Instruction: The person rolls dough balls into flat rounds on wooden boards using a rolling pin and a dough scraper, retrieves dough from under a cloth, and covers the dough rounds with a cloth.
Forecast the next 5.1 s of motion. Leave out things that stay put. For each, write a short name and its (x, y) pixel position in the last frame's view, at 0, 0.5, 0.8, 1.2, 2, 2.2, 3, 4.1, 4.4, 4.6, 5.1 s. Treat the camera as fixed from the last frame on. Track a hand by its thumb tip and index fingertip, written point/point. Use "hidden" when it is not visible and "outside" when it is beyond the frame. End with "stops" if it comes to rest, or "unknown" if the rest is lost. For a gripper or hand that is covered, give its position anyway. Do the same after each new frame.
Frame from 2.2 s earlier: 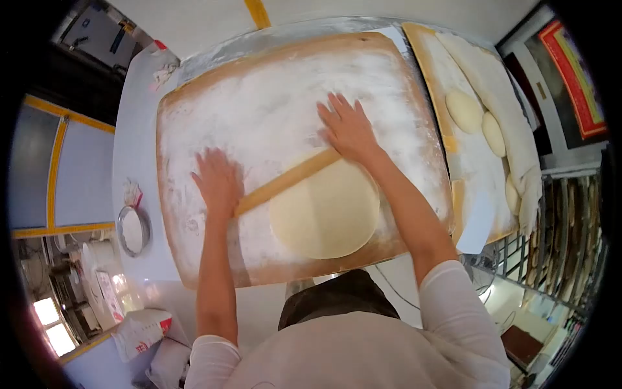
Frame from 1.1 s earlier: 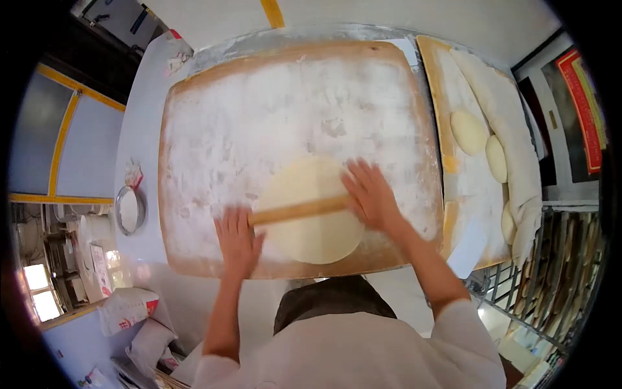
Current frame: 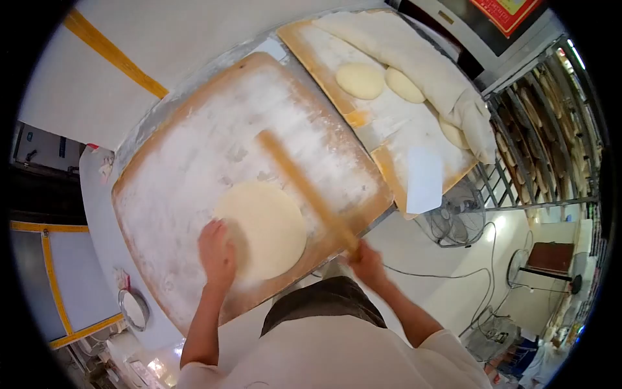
wooden rolling pin: (309, 193) (356, 133) stops
pale dough round: (260, 230) (260, 230) (260, 230) (260, 230) (160, 225) (129, 205) (132, 199) (138, 195) stops
pale dough round: (453, 133) (453, 133) (453, 133) (453, 133) (453, 133) (453, 133) (453, 133) (453, 133) (455, 126) (452, 124) (403, 165)
white plastic dough scraper: (425, 180) (421, 182) (429, 178) (365, 189) (187, 188) (156, 185) (176, 155) (481, 182) (470, 153) (459, 141) (426, 193)
off-white cloth: (420, 66) (420, 66) (420, 66) (420, 66) (420, 66) (420, 66) (420, 66) (413, 28) (391, 41) stops
left hand: (231, 244)/(225, 226) (415, 194)/(414, 176) (413, 196)/(409, 185) (211, 230)/(201, 232) (128, 235)/(131, 227) (118, 216)/(105, 212) (133, 197)/(121, 189) (432, 6)/(428, 3) (453, 105)/(448, 98) (454, 102)/(449, 99) (389, 141)/(392, 147)
right hand: (341, 256)/(351, 240) (434, 178)/(443, 180) (439, 193)/(441, 189) (386, 192)/(381, 180) (180, 196)/(178, 188) (156, 186)/(155, 180) (186, 147)/(189, 141) (493, 190)/(493, 185) (481, 160)/(483, 155) (466, 141)/(466, 135) (433, 172)/(428, 159)

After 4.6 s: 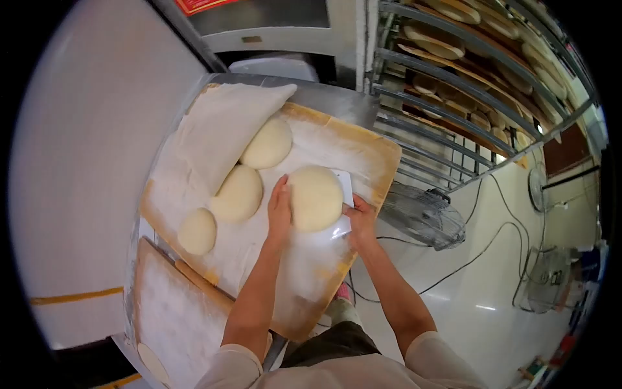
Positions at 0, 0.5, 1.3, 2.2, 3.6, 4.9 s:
wooden rolling pin: (214, 292) (214, 292) (219, 291) (225, 336) (230, 348) (230, 354)
pale dough round: (314, 197) (266, 307) (212, 347) (218, 343) stops
white plastic dough scraper: (340, 204) (300, 321) (271, 280) stops
left hand: (283, 186)/(285, 177) (221, 313)/(236, 303) (217, 348)/(196, 333) (197, 344)/(181, 331) (204, 352)/(187, 340) (217, 361)/(201, 351)
right hand: (341, 207)/(341, 193) (286, 307)/(280, 290) (245, 322)/(240, 306) (246, 343)/(243, 331) (253, 344)/(244, 331) (261, 353)/(253, 350)

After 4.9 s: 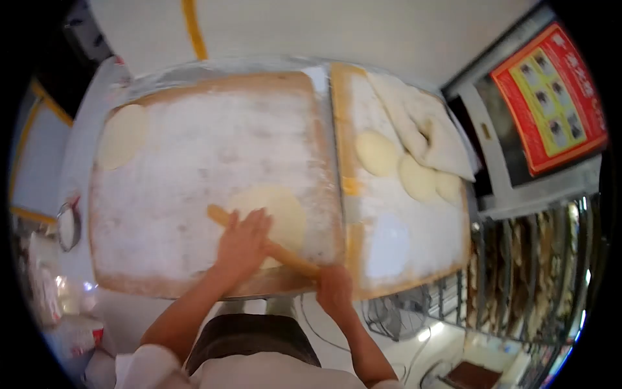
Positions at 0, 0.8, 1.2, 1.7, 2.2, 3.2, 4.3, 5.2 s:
wooden rolling pin: (272, 249) (270, 259) (233, 215) (259, 238) (256, 235) (266, 256) (287, 265) (263, 209)
left hand: (265, 245)/(263, 217) (255, 274)/(250, 245) (190, 221)/(171, 204) (219, 248)/(197, 229) (215, 238)/(195, 217) (258, 254)/(271, 232) (275, 222)/(285, 198) (217, 193)/(217, 172)
right hand: (318, 281)/(322, 273) (324, 264)/(322, 249) (252, 176)/(243, 151) (271, 197)/(265, 172) (268, 186)/(263, 159) (279, 313)/(293, 308) (295, 311)/(307, 304) (303, 207)/(309, 187)

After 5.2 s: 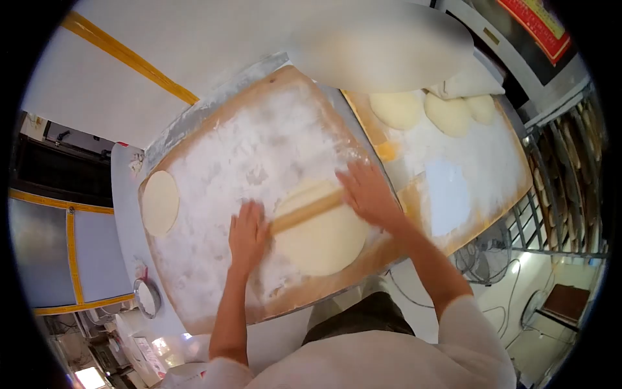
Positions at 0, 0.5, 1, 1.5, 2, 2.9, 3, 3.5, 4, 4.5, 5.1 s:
wooden rolling pin: (307, 212) (332, 269) (356, 236) (393, 219) (382, 227) (379, 228) (377, 229) (345, 236) (298, 274) (362, 224) (370, 212)
left hand: (259, 215)/(251, 196) (289, 296)/(281, 275) (379, 234)/(385, 206) (303, 259)/(291, 233) (300, 253)/(290, 230) (299, 246)/(292, 223) (297, 245)/(288, 221) (336, 265)/(326, 228) (319, 320)/(319, 292) (270, 233)/(269, 230) (291, 229)/(290, 226)
right hand: (344, 194)/(341, 172) (386, 255)/(380, 239) (370, 296)/(373, 290) (379, 298)/(385, 284) (374, 301)/(381, 290) (375, 302)/(381, 290) (374, 303)/(380, 291) (364, 300)/(373, 278) (343, 322)/(347, 305) (384, 292)/(386, 279) (391, 280)/(392, 269)

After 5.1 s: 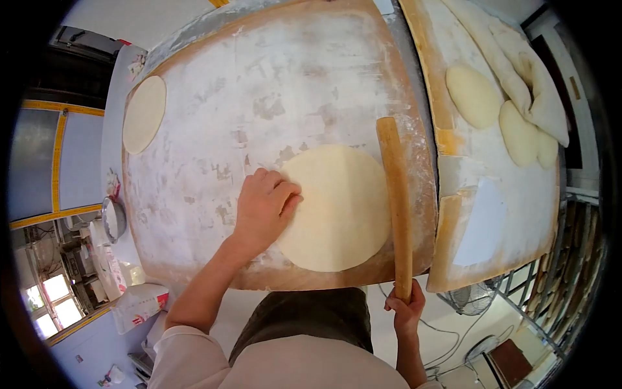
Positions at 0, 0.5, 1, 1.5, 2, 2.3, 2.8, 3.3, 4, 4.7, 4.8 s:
wooden rolling pin: (398, 206) (401, 205) (402, 206) (406, 205) (407, 206) (407, 207) (407, 206) (410, 208) (411, 209) (436, 220) (436, 222)
left hand: (294, 198)/(294, 194) (267, 204)/(269, 199) (294, 210)/(295, 205) (265, 215)/(263, 210) (267, 219)/(277, 213) (293, 214)/(295, 208) (264, 212)/(262, 211) (289, 300)/(286, 296) (347, 202)/(340, 150) (407, 250)/(412, 200) (403, 258)/(410, 210)

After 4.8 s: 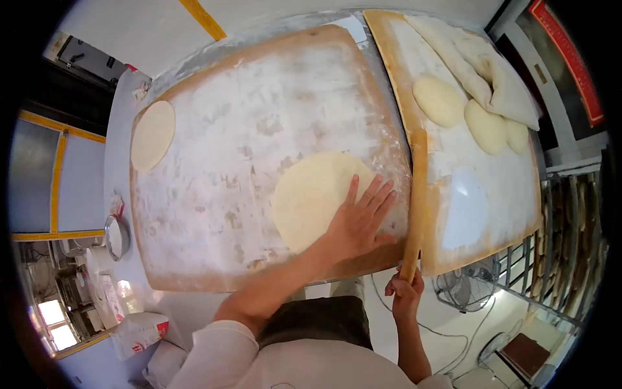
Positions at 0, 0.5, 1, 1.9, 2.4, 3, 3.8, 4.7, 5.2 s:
wooden rolling pin: (417, 207) (322, 229) (377, 208) (321, 209) (335, 250) (441, 166) stops
pale dough round: (328, 203) (325, 208) (325, 208) (325, 208) (325, 208) (325, 208) (325, 208) (201, 108) (214, 111)
white plastic dough scraper: (465, 209) (465, 209) (465, 209) (465, 209) (465, 209) (462, 208) (424, 210) (259, 113) (270, 110)
left hand: (392, 238)/(391, 196) (358, 207)/(363, 173) (410, 186)/(418, 154) (273, 222)/(265, 194) (269, 214)/(255, 175) (367, 191)/(365, 151) (283, 186)/(268, 177) (179, 114)/(168, 109) (211, 110)/(195, 93)
right hand: (396, 285)/(399, 271) (344, 291)/(354, 275) (390, 267)/(410, 251) (373, 205)/(375, 176) (399, 267)/(399, 255) (463, 246)/(472, 243) (455, 230)/(458, 222) (251, 112)/(252, 106) (268, 107)/(271, 103)

